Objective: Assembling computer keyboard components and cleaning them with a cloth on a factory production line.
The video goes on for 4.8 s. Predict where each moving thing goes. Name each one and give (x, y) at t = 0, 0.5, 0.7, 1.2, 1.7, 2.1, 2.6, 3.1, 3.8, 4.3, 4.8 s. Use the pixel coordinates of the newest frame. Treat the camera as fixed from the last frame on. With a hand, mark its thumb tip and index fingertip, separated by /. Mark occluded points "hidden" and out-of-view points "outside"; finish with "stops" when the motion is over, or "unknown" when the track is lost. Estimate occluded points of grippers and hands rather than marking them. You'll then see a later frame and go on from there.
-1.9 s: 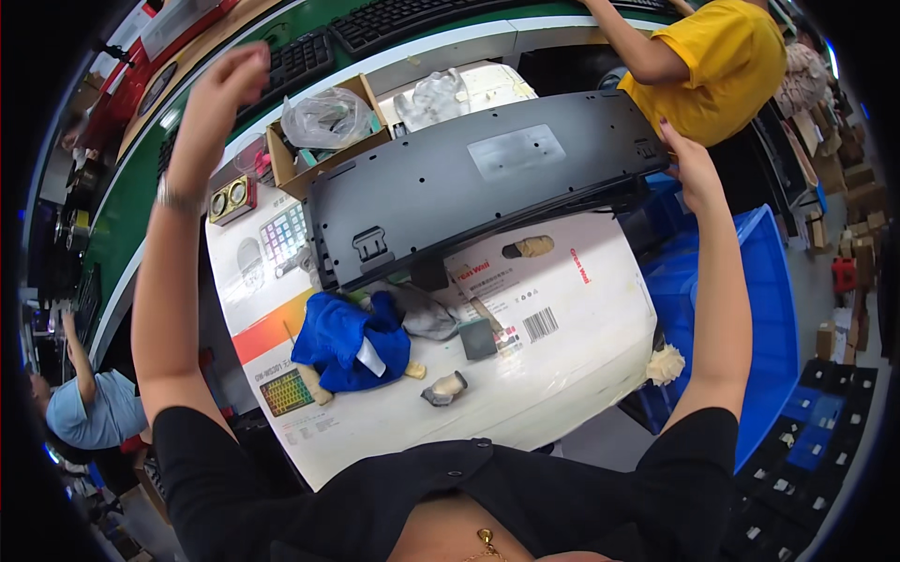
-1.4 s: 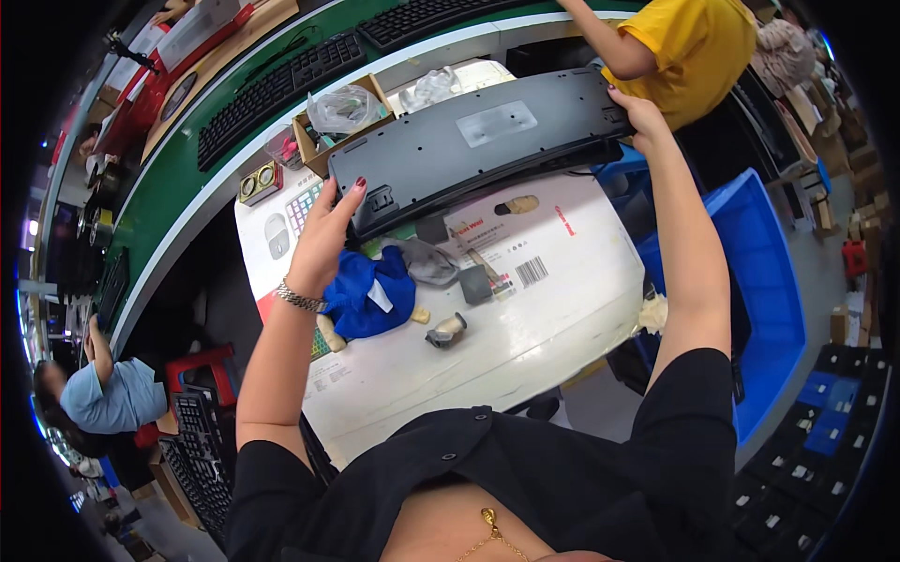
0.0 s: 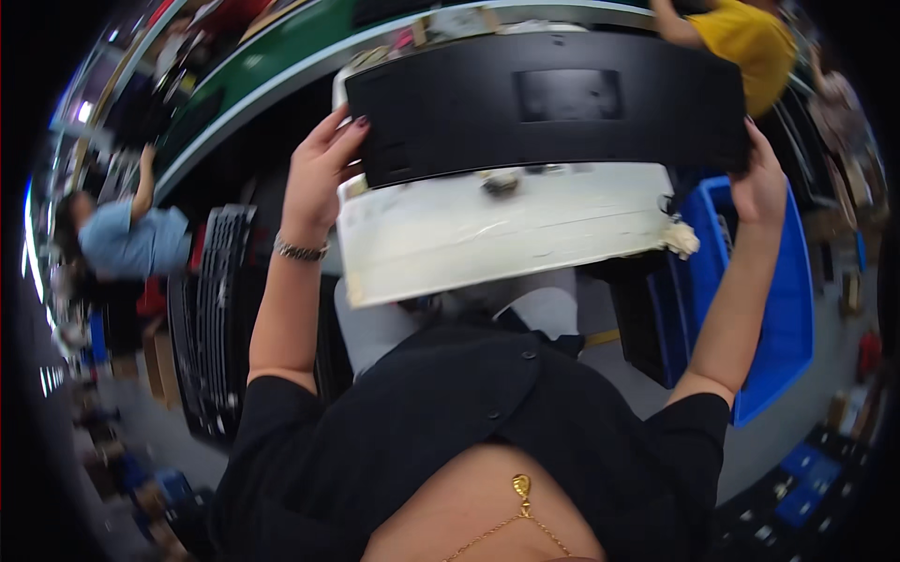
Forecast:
black wired keyboard: (548, 107) (488, 193) (483, 216) (493, 244) (485, 235) (481, 214) (477, 221) (487, 210) (484, 213) (504, 232) (512, 220)
small grey-green sanding pad: (531, 155) (531, 155) (531, 155) (531, 155) (531, 155) (531, 155) (531, 155) (531, 155) (531, 155) (531, 155) (502, 126)
left hand: (357, 127)/(354, 110) (296, 252)/(296, 225) (285, 270)/(285, 242) (323, 262)/(328, 243) (328, 246)/(345, 245) (323, 244)/(344, 247) (307, 241)/(325, 228) (311, 235)/(348, 215) (353, 248)/(343, 231) (379, 259)/(366, 239) (395, 258)/(379, 234)
right hand: (750, 124)/(733, 109) (694, 185)/(676, 167) (698, 211)/(681, 185) (667, 228)/(658, 216) (643, 197)/(625, 213) (642, 175)/(628, 208) (646, 174)/(632, 209) (659, 173)/(647, 205) (653, 174)/(644, 195) (560, 142)/(568, 133) (513, 150)/(503, 122)

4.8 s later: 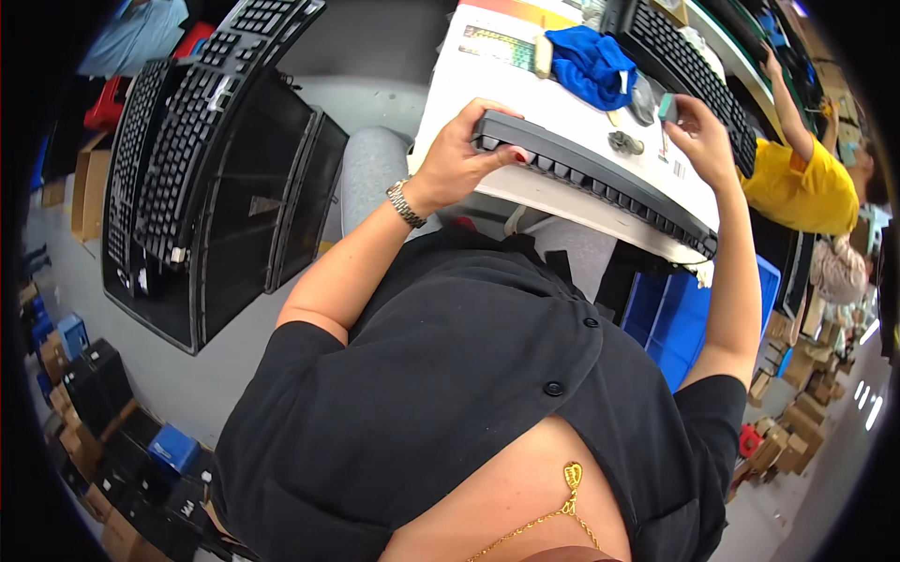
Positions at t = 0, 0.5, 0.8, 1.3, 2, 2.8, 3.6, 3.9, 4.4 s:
black wired keyboard: (607, 177) (587, 160) (575, 173) (579, 179) (575, 177) (587, 173) (583, 175) (581, 176) (605, 167)
small grey-green sanding pad: (668, 108) (532, 146) (519, 131) (530, 129) (521, 118) (532, 122) (523, 115) (555, 139) (668, 125)
right hand: (662, 132)/(664, 102) (555, 169)/(519, 131) (549, 155)/(512, 120) (542, 142)/(505, 109) (543, 142)/(504, 108) (548, 134)/(516, 108) (549, 129)/(515, 101) (561, 155)/(530, 120) (670, 139)/(662, 110)

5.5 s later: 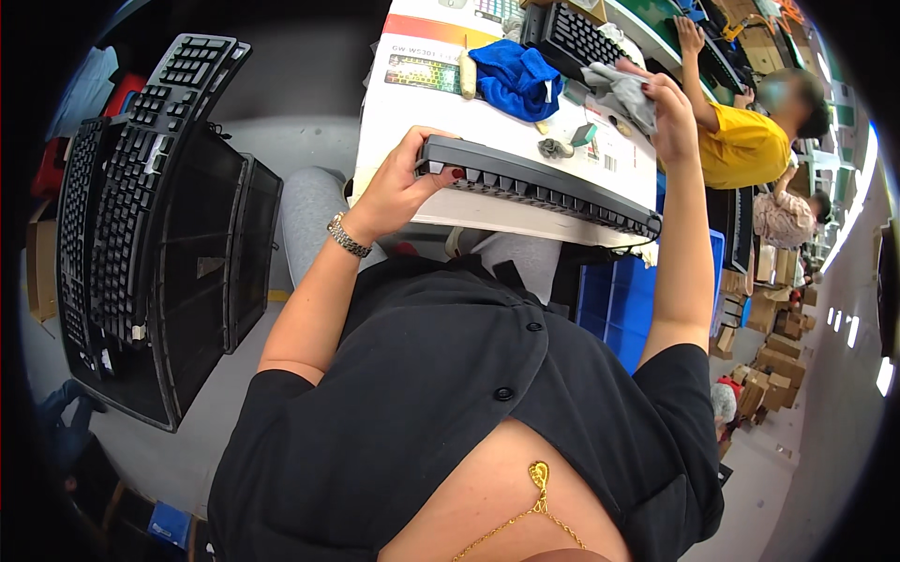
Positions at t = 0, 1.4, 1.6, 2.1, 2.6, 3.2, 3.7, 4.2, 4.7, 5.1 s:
black wired keyboard: (546, 183) (507, 186) (501, 187) (480, 184) (473, 183) (549, 184) (553, 188) (552, 185) (512, 189) (481, 185)
grey cloth: (623, 93) (451, 157) (452, 159) (430, 156) (421, 157) (562, 128) stops
small white sticker: hidden hidden hidden hidden hidden hidden hidden (631, 239) (631, 239) (590, 235)
left hand: (455, 177)/(453, 143) (455, 182)/(457, 145) (458, 181)/(461, 144) (460, 179)/(460, 146) (456, 180)/(459, 145) (441, 172)/(445, 134) (421, 160)/(427, 128) (430, 107)/(428, 95) (386, 107)/(380, 111) (364, 112)/(357, 117)
right hand: (647, 84)/(633, 78) (468, 151)/(465, 145) (464, 150)/(466, 143) (453, 149)/(451, 141) (439, 143)/(443, 136) (706, 147)/(689, 140) (686, 252)/(663, 226) (677, 209)/(651, 196) (636, 205)/(614, 202) (605, 240)/(601, 239)

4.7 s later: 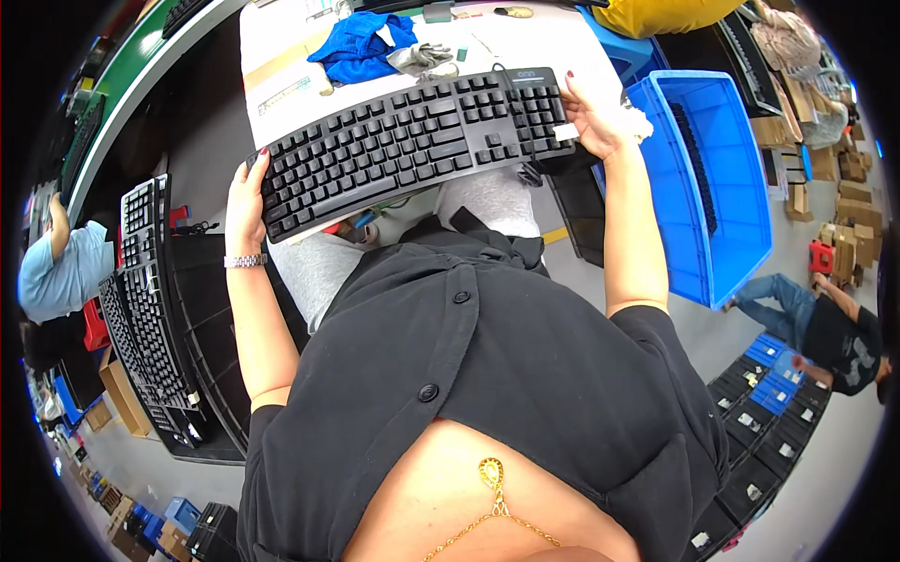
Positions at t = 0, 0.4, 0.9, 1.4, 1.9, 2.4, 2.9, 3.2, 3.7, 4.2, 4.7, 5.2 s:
black wired keyboard: (411, 143) (405, 152) (408, 155) (399, 160) (397, 159) (390, 152) (401, 145) (396, 146) stops
small white sticker: (565, 132) (545, 137) (635, 125) (633, 126) hidden hidden hidden hidden hidden hidden hidden hidden
metal tweezers: (484, 42) (484, 42) (484, 42) (484, 42) (484, 42) (484, 42) (484, 42) (496, 30) (517, 10) (579, 128) (581, 132) (585, 137)
left hand: (266, 154)/(273, 156) (263, 165)/(268, 169) (261, 166)/(266, 169) (253, 174)/(257, 167) (250, 168)/(253, 164) (247, 158)/(240, 160) (299, 152)/(283, 138) (351, 141)/(342, 123) (444, 65)/(447, 51) (533, 145)/(534, 114) (536, 154)/(536, 124) (536, 143)/(540, 115)
right hand: (572, 77)/(553, 88) (562, 133)/(563, 135) (634, 125)/(631, 124) (638, 114)/(649, 127) (531, 198)/(538, 188) (589, 101)/(589, 106) (516, 48)/(522, 46) (483, 25)/(488, 24) (527, 36)/(530, 26) (571, 130)/(569, 127) (573, 131)/(569, 126) (588, 135)/(580, 129)

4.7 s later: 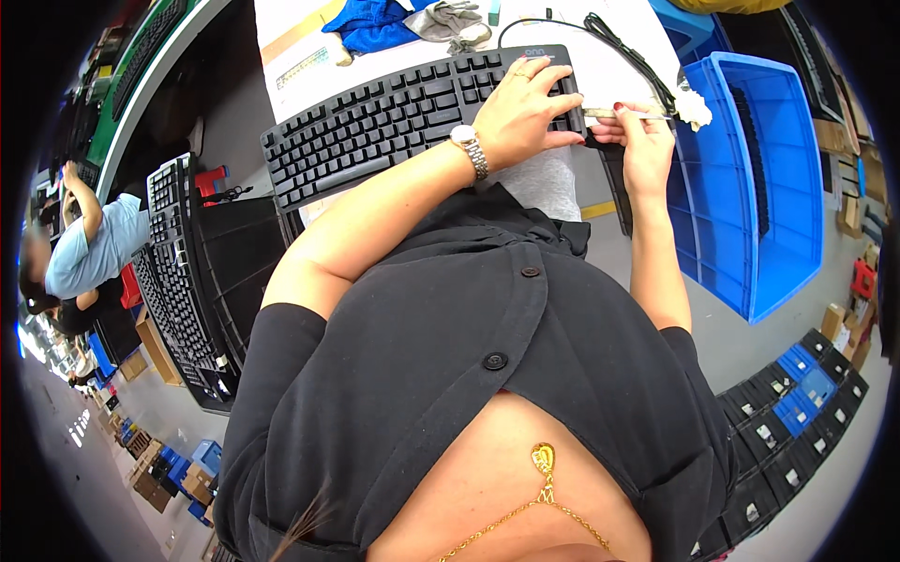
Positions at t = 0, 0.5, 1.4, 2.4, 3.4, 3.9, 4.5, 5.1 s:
metal tweezers: (626, 114) (632, 119) (606, 82) hidden (409, 123) (306, 147) (248, 171) (162, 131)
long black keycap: (577, 119) (575, 117) (312, 97) (350, 145) (256, 205) hidden hidden hidden
left hand: (575, 133)/(576, 99) (574, 122)/(580, 91) (362, 97)/(335, 63) (404, 153)/(360, 102) (286, 186)/(276, 169) (184, 375)/(188, 363) (216, 387)/(220, 382) (159, 265)/(145, 269)
right hand: (618, 111)/(614, 104) (636, 115)/(627, 108) (613, 65)/(599, 59) (378, 98)/(382, 107) (398, 99)/(410, 114) (304, 137)/(312, 150) (236, 158)/(250, 171) (156, 120)/(165, 125)

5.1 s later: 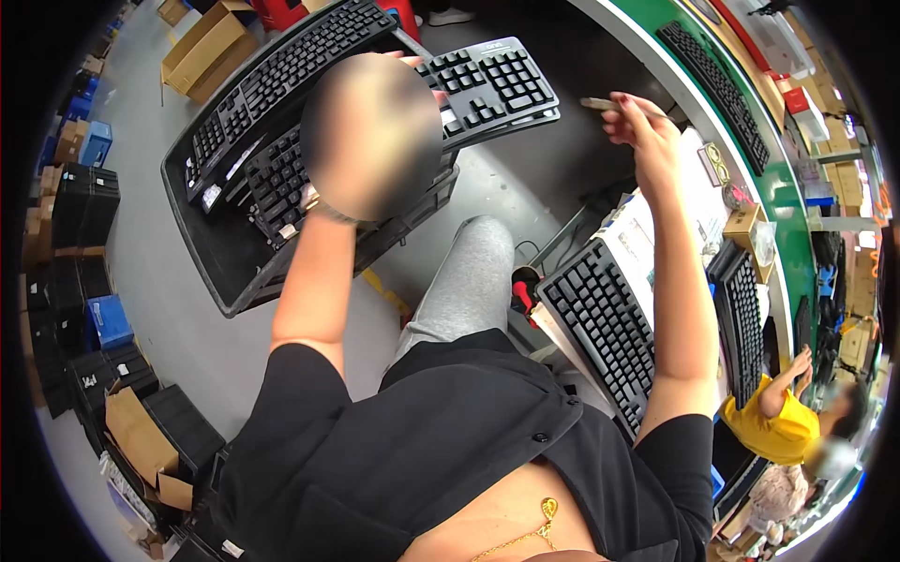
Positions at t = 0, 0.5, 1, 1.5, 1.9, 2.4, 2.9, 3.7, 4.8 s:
metal tweezers: (616, 107) (580, 85) (577, 92) (647, 124) (662, 340) hidden hidden hidden hidden
long black keycap: hidden (542, 92) (540, 93) (564, 89) (666, 304) (635, 441) (642, 432) stops
left hand: (429, 98)/(413, 65) (549, 104)/(535, 70) (545, 106)/(537, 75) (572, 114)/(576, 84) (657, 319)/(672, 296) (621, 444)/(631, 429) (616, 416)/(646, 416) (616, 411)/(646, 424) (623, 412)/(653, 424)
right hand: (632, 101)/(612, 100) (577, 77)/(564, 81) (578, 83)/(565, 86) (634, 113)/(626, 106) (652, 332)/(674, 301) (620, 452)/(639, 438) (636, 439)/(650, 426) (638, 438)/(650, 425) (654, 440)/(662, 431)

